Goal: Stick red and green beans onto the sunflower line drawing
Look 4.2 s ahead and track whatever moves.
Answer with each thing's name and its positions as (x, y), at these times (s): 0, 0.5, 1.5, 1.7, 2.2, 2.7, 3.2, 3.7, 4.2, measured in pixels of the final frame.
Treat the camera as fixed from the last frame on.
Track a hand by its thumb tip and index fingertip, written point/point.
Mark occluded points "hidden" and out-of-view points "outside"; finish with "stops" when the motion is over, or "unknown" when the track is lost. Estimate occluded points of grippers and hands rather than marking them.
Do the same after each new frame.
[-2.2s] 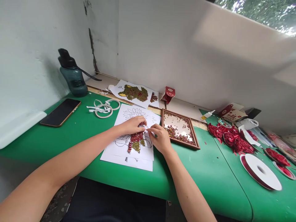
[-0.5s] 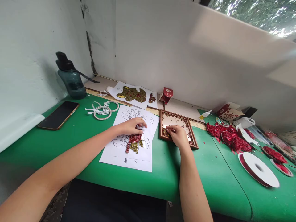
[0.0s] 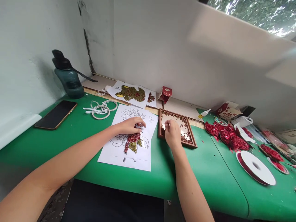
red bean: (166, 128) (142, 129) (141, 132) (141, 132) (140, 131) hidden hidden hidden hidden
right hand: (167, 125)/(164, 126) (146, 132)/(142, 131) (145, 134)/(141, 134) (145, 133)/(141, 133) (146, 134)/(140, 133) (168, 128)/(164, 123) (168, 131)/(166, 126) (166, 130)/(164, 124) (165, 131)/(162, 126)

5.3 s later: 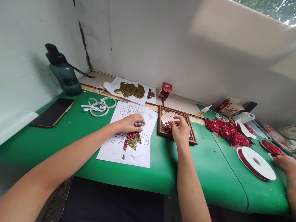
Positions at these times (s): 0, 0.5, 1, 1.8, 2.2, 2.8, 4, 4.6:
red bean: hidden hidden (163, 126) (141, 129) (142, 127) hidden hidden hidden
left hand: (143, 130)/(145, 126) (144, 131)/(145, 127) (144, 131)/(145, 127) (141, 126)/(142, 126) (141, 126)/(143, 126) (141, 127)/(145, 125) (148, 142)/(154, 130) (148, 138)/(153, 128)
right hand: (172, 121)/(172, 118) (168, 126)/(166, 123) (165, 128)/(163, 124) (144, 129)/(142, 125) (146, 127)/(143, 124) (151, 124)/(149, 122) (166, 127)/(170, 119) (168, 127)/(165, 127)

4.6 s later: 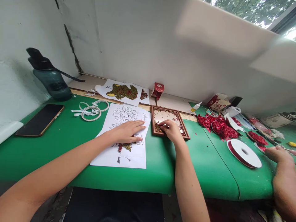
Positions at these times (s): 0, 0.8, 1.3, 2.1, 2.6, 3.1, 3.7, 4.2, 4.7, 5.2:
red bean: hidden hidden hidden hidden hidden (168, 126) (134, 129) (134, 130) (135, 127) (137, 129)
left hand: (142, 139)/(147, 128) (140, 137)/(144, 130) (140, 135)/(144, 130) (140, 133)/(143, 127) (139, 130)/(143, 126) (134, 127)/(140, 123) (133, 126)/(139, 123) (132, 127)/(140, 123) (134, 127)/(140, 123) (134, 130)/(140, 124)
right hand: (162, 127)/(159, 126) (168, 120)/(168, 116) (170, 123)/(167, 119) (169, 122)/(167, 118) (167, 124)/(166, 117) (169, 125)/(169, 115) (138, 129)/(135, 123) (137, 130)/(134, 121) (139, 127)/(137, 121) (141, 130)/(136, 124)

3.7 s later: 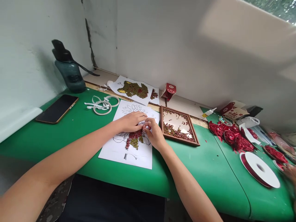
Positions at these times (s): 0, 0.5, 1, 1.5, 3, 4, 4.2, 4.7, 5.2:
red bean: hidden hidden hidden hidden (172, 123) (146, 126) (144, 128) (147, 125) (147, 124)
left hand: (141, 125)/(148, 123) (140, 125)/(149, 122) (142, 126)/(149, 123) (142, 129)/(149, 123) (143, 130)/(148, 123) (142, 125)/(148, 121) (142, 126)/(148, 123) (143, 127)/(148, 122) (142, 128)/(148, 123)
right hand: (146, 129)/(144, 122) (145, 129)/(144, 120) (148, 127)/(146, 121) (149, 130)/(145, 123) (173, 124)/(173, 118) (148, 127)/(150, 122) (145, 128)/(145, 124) (149, 125)/(147, 126) (150, 125)/(148, 125)

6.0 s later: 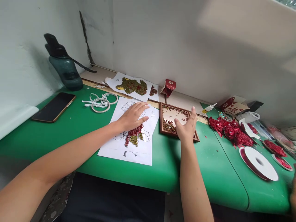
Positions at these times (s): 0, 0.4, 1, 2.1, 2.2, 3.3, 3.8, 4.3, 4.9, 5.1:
red bean: hidden hidden hidden hidden hidden hidden hidden (170, 123) (152, 120) (151, 121)
left hand: (148, 116)/(151, 107) (151, 139)/(155, 124) (149, 135)/(154, 122) (149, 124)/(151, 121) (149, 125)/(151, 122) (148, 125)/(150, 121) (148, 125)/(150, 122) stops
right hand: (176, 118)/(192, 106) (168, 120)/(171, 113) (171, 122)/(169, 123) (173, 120)/(172, 120) (174, 120)/(173, 119) (180, 119)/(179, 115) (173, 124)/(172, 120) (171, 124)/(172, 120) (151, 120)/(159, 119) (150, 120)/(158, 121)

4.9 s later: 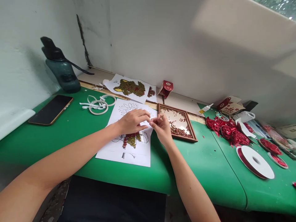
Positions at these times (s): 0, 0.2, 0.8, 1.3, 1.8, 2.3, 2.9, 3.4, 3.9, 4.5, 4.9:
red bean: (150, 121) (149, 122) (147, 123) (147, 124) (146, 125) (145, 126) (145, 126) (143, 127) (143, 128) (142, 129) hidden
left hand: (147, 125)/(148, 124) (147, 125)/(148, 125) (149, 125)/(145, 125) (143, 124)/(143, 126) (139, 127)/(139, 130) (142, 128)/(145, 127) (143, 130)/(146, 125) (141, 126)/(147, 124) (139, 127)/(145, 124) (141, 128)/(147, 124) (141, 128)/(146, 124)
right hand: (149, 122)/(157, 120) (148, 122)/(155, 122) (149, 124)/(154, 122) (148, 124)/(151, 125) (147, 125)/(148, 126) (148, 128)/(147, 129) (148, 128)/(146, 128) (146, 129)/(147, 123) (144, 130)/(144, 124) (148, 132)/(142, 130) (155, 126)/(150, 125)

